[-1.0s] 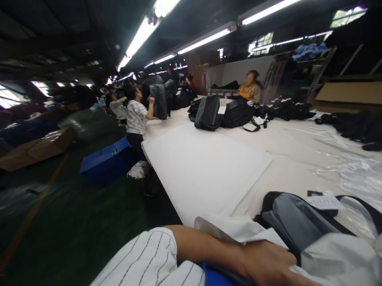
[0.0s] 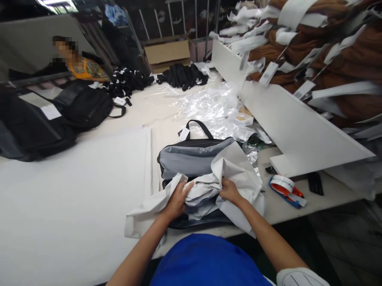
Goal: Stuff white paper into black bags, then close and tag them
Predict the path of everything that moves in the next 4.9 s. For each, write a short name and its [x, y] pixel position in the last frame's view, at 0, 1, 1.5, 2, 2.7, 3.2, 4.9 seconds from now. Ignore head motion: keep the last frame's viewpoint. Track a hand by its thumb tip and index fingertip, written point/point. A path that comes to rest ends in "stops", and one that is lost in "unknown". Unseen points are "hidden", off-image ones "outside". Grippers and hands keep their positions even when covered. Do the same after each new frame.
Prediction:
crumpled white paper: [206, 191] [165, 204] [176, 190] [207, 198] [203, 196] [206, 198] [212, 198]
right hand: [221, 192]/[215, 186] [171, 198]/[168, 193] unknown

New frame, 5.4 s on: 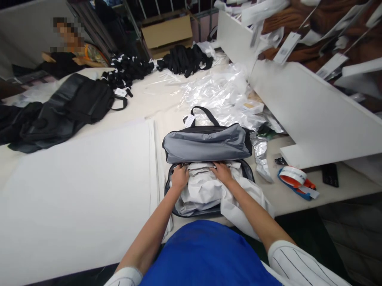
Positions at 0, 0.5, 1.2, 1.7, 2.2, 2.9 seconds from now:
crumpled white paper: [209, 189] [223, 190] [215, 183] [215, 187] [215, 186] [206, 189]
left hand: [189, 170]/[188, 166] [207, 196]/[207, 176] [205, 195]/[207, 175] [202, 197]/[210, 179] [205, 200]/[206, 184] [188, 180]/[184, 169]
right hand: [211, 168]/[211, 161] [257, 221]/[247, 189] [240, 183]/[237, 184] [240, 192]/[234, 188] [226, 187]/[222, 179] [223, 174]/[223, 167]

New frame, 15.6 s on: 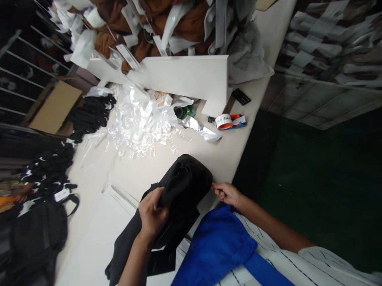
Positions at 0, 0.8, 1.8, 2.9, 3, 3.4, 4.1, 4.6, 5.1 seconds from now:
left hand: [170, 196]/[168, 193] [177, 200]/[179, 195] [171, 204]/[172, 199] [185, 220]/[188, 209] [185, 215]/[188, 204] [183, 208]/[186, 200] [181, 222]/[180, 228] [161, 218]/[165, 218] [175, 230]/[180, 225]
right hand: [211, 185]/[213, 189] [213, 182]/[214, 186] [210, 184]/[212, 190] [217, 193]/[222, 197] [217, 196]/[222, 200] [217, 196]/[220, 199] [216, 189]/[218, 192] [210, 188]/[214, 196] [213, 199]/[219, 204]

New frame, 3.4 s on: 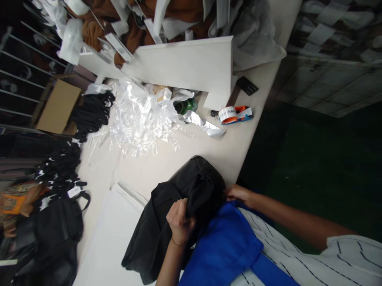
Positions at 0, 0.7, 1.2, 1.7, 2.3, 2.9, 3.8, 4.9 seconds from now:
black bag with grey lining: [173, 216] [172, 215] [170, 211] [173, 216] [167, 211] [171, 211] [173, 216] [171, 216]
left hand: [187, 210]/[190, 201] [185, 225]/[184, 232] [165, 222]/[168, 222] [179, 234]/[184, 229] [165, 228]/[169, 225] [178, 225]/[178, 232] [203, 213]/[212, 187] [185, 222]/[183, 195]
right hand: [222, 194]/[225, 197] [221, 187]/[223, 190] [215, 188]/[218, 195] [218, 198]/[224, 204] [209, 180]/[215, 185] [209, 178]/[215, 184] [214, 183]/[210, 178] [217, 185]/[218, 189]

